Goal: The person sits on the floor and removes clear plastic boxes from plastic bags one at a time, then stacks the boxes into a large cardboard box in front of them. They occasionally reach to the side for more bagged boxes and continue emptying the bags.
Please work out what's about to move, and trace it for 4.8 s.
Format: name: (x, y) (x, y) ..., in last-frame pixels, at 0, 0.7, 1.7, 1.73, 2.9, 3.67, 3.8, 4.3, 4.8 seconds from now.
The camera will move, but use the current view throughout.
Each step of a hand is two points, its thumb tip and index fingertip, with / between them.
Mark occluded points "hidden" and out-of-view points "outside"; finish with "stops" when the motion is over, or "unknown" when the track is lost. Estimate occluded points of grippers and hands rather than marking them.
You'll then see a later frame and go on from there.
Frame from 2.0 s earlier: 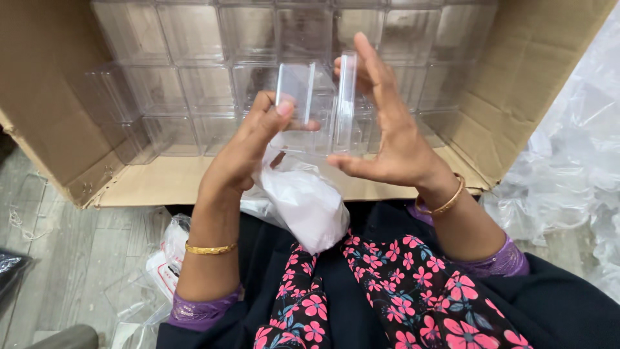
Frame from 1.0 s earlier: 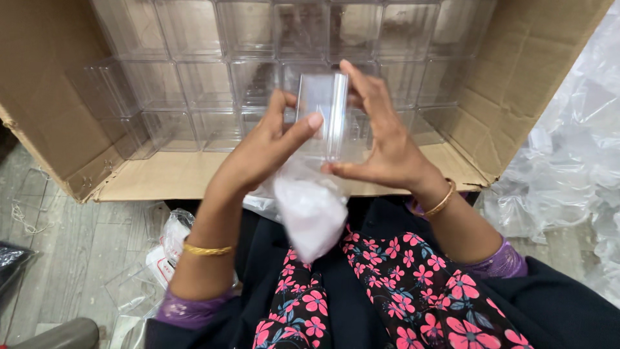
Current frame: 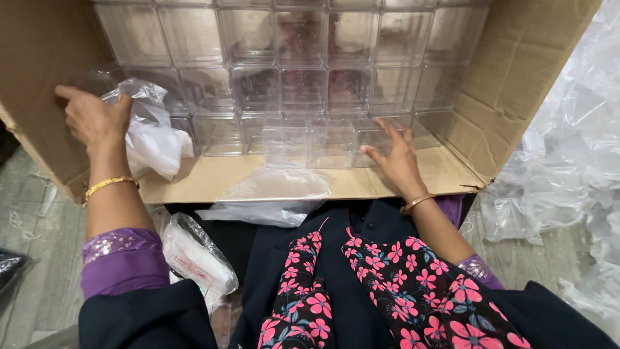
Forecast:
bunch of white plastic bags: (153, 142) (296, 200) (309, 233) (309, 234) (160, 196) (206, 206) (153, 239) (140, 316) (136, 230)
clear plastic box: (380, 139) (309, 114) (297, 144) stops
clear plastic box: hidden hidden (375, 144) (375, 144) (358, 155) stops
clear plastic lid: (102, 87) (266, 99) (293, 147) (295, 146) (135, 137) hidden hidden hidden hidden
left hand: (126, 93)/(61, 88) (305, 139)/(278, 103) (264, 151)/(309, 132) (268, 151)/(311, 132) (147, 137)/(102, 134) (213, 152)/(201, 133) (152, 204)/(152, 197) (141, 279)/(133, 252) (103, 188)/(93, 180)
right hand: (365, 152)/(380, 121) (314, 171)/(334, 81) (418, 144)/(421, 112) (411, 142)/(420, 108) (377, 156)/(377, 127) (408, 143)/(419, 118) (410, 147)/(420, 121) (421, 139)/(429, 111) (418, 140)/(425, 119)

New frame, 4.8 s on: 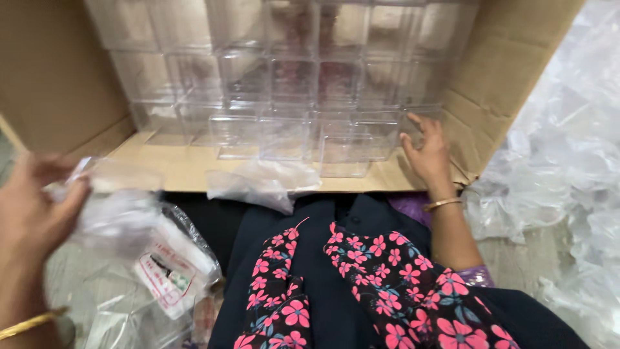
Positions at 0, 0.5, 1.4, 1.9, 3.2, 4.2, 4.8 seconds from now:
bunch of white plastic bags: (118, 221) (257, 191) (301, 218) (288, 207) (304, 229) (314, 195) (315, 192)
clear plastic box: (418, 131) (403, 137) (337, 158) (324, 234) (335, 152) (335, 142) (335, 142)
clear plastic lid: (121, 179) (263, 120) (295, 131) (292, 130) (318, 151) hidden hidden
left hand: (84, 177)/(74, 168) (237, 127)/(261, 138) (263, 125)/(318, 113) (254, 126)/(284, 109) (314, 135)/(332, 130) (320, 125)/(322, 109) (325, 144)/(318, 142)
right hand: (405, 139)/(413, 117) (417, 133)/(425, 116) (333, 187)/(350, 124) (341, 285)/(291, 216) (340, 207)/(349, 111) (354, 167)/(356, 139) (354, 159)/(349, 153)

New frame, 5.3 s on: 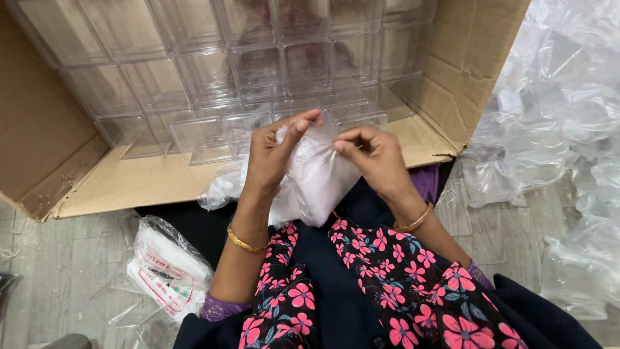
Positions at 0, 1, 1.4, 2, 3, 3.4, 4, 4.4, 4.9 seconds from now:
bunch of white plastic bags: (308, 182) (311, 195) (301, 197) (308, 197) (181, 262) (274, 188) (281, 200) (280, 202) (265, 212)
clear plastic bag: (325, 165) (327, 185) (364, 163) (321, 119) (556, 44) hidden hidden hidden hidden
left hand: (307, 124)/(315, 111) (297, 131)/(308, 143) (328, 131)/(327, 117) (296, 138)/(302, 125) (205, 190)/(210, 181) (233, 104)/(255, 102) (288, 142)/(291, 130) (290, 135)/(292, 142) (280, 132)/(269, 132)
right hand: (338, 143)/(335, 137) (352, 136)/(348, 146) (399, 112)/(392, 107) (372, 122)/(363, 111) (595, 45)/(577, 50) (410, 91)/(399, 82) (302, 145)/(301, 143) (309, 132)/(304, 131) (347, 119)/(344, 115)

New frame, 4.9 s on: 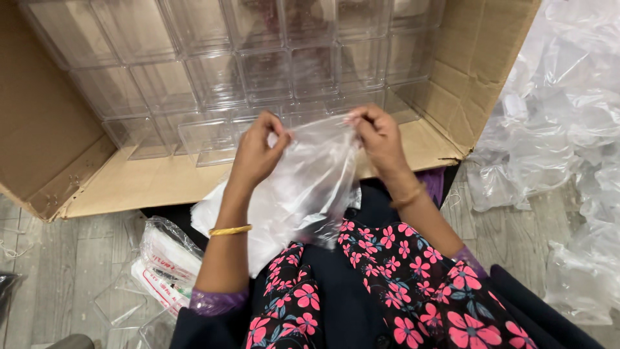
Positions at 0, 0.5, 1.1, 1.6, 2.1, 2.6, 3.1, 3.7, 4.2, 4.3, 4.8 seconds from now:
bunch of white plastic bags: (271, 213) (279, 209) (283, 202) (301, 183) (307, 182) (299, 193) (287, 195) (291, 200) (300, 187) (303, 178) (298, 175)
clear plastic box: hidden (315, 160) (327, 175) (539, 71) hidden hidden hidden hidden hidden hidden hidden
clear plastic bag: (318, 174) (312, 150) (319, 165) (536, 69) hidden hidden hidden hidden hidden hidden hidden
clear plastic bag: hidden hidden hidden hidden (330, 151) (332, 172) (356, 152) (329, 143) (345, 147) (400, 126) (529, 73)
left hand: (287, 134)/(276, 134) (283, 101)/(289, 104) (308, 92)/(307, 96) (311, 123)/(313, 114) (327, 111)/(326, 110) (316, 121)/(323, 138) (320, 119)/(324, 105) (287, 108)/(293, 102) (309, 85)/(311, 81) (312, 90)/(311, 84) (294, 94)/(292, 83)
right hand: (355, 121)/(351, 118) (349, 94)/(344, 92) (340, 128)/(313, 125) (587, 78)/(568, 64) (337, 123)/(336, 104) (350, 138)/(343, 143) (383, 85)/(367, 96) (345, 109)/(338, 100) (359, 113)/(337, 115) (435, 100)/(409, 96) (542, 88)/(539, 89)

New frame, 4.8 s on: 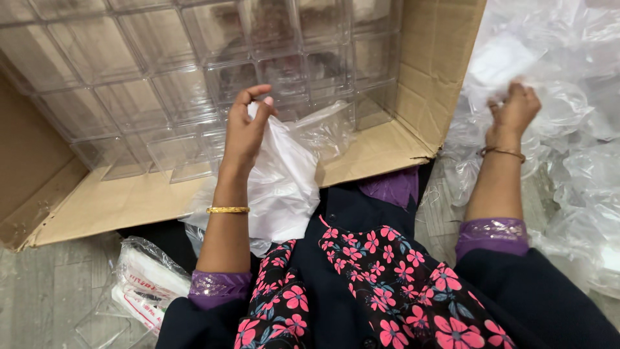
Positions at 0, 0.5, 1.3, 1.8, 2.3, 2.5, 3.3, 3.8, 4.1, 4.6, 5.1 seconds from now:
bunch of white plastic bags: (281, 182) (284, 185) (281, 194) (281, 193) (289, 175) (291, 176) (287, 170) (288, 173) (289, 176) (287, 191) (272, 197)
clear plastic box: (232, 144) (232, 144) (232, 144) (232, 144) (232, 144) (232, 144) (232, 144) (232, 144) (232, 144) (243, 143) (253, 143)
clear plastic bag: hidden (301, 155) (292, 166) (299, 161) (305, 129) (299, 122) (549, 46) hidden hidden hidden hidden
clear plastic bag: hidden hidden hidden hidden hidden hidden hidden hidden (294, 138) (287, 160) (269, 159)
left hand: (271, 101)/(268, 90) (271, 98)/(279, 94) (255, 119)/(266, 134) (258, 129)/(258, 116) (272, 79)/(278, 78) (265, 78)/(262, 75) (272, 83)/(273, 79) (250, 80)/(264, 90) (274, 98)/(273, 89) (255, 112)/(267, 126) (226, 130)/(230, 117)
right hand: (516, 79)/(513, 81) (294, 135)/(294, 121) (313, 129)/(308, 140) (310, 113)/(296, 101) (331, 68)/(327, 64) (322, 72)/(319, 67) (582, 78)/(562, 67) (329, 84)/(346, 45) (291, 104)/(290, 100) (294, 114)/(295, 126) (282, 116)/(263, 105)

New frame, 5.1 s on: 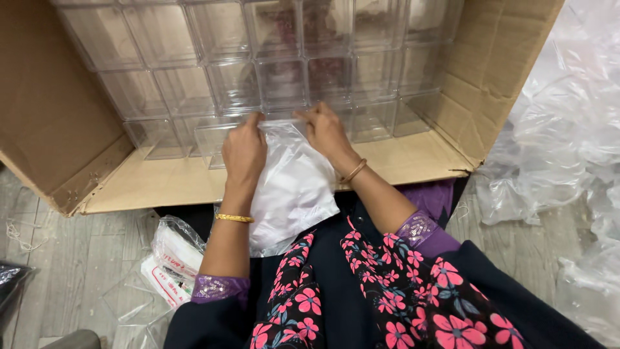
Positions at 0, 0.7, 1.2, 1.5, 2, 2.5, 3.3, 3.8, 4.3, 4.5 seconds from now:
bunch of white plastic bags: (291, 196) (292, 194) (300, 174) (298, 186) (302, 180) (308, 182) (316, 185) (308, 190) (267, 196) (268, 197)
clear plastic box: (281, 143) (290, 150) (308, 134) (307, 157) hidden hidden hidden hidden hidden hidden
clear plastic bag: (293, 160) (291, 145) (311, 119) (305, 148) (608, 50) hidden hidden hidden hidden hidden
clear plastic bag: hidden hidden hidden hidden hidden hidden (313, 154) (306, 163) (252, 152) (252, 161)
left hand: (257, 130)/(262, 118) (258, 105)/(266, 98) (278, 84)/(276, 82) (307, 78)/(302, 85) (298, 117)/(291, 92) (296, 119)/(301, 106) (301, 124)/(289, 123) (278, 115)/(287, 125) (213, 137)/(199, 132) (211, 135)/(208, 133)
right hand: (309, 121)/(293, 109) (321, 106)/(312, 96) (332, 72)/(329, 71) (324, 103)/(300, 94) outside (463, 49)/(489, 21) (317, 125)/(316, 123) (304, 122)/(300, 124) (270, 116)/(259, 109) (267, 131)/(249, 111)

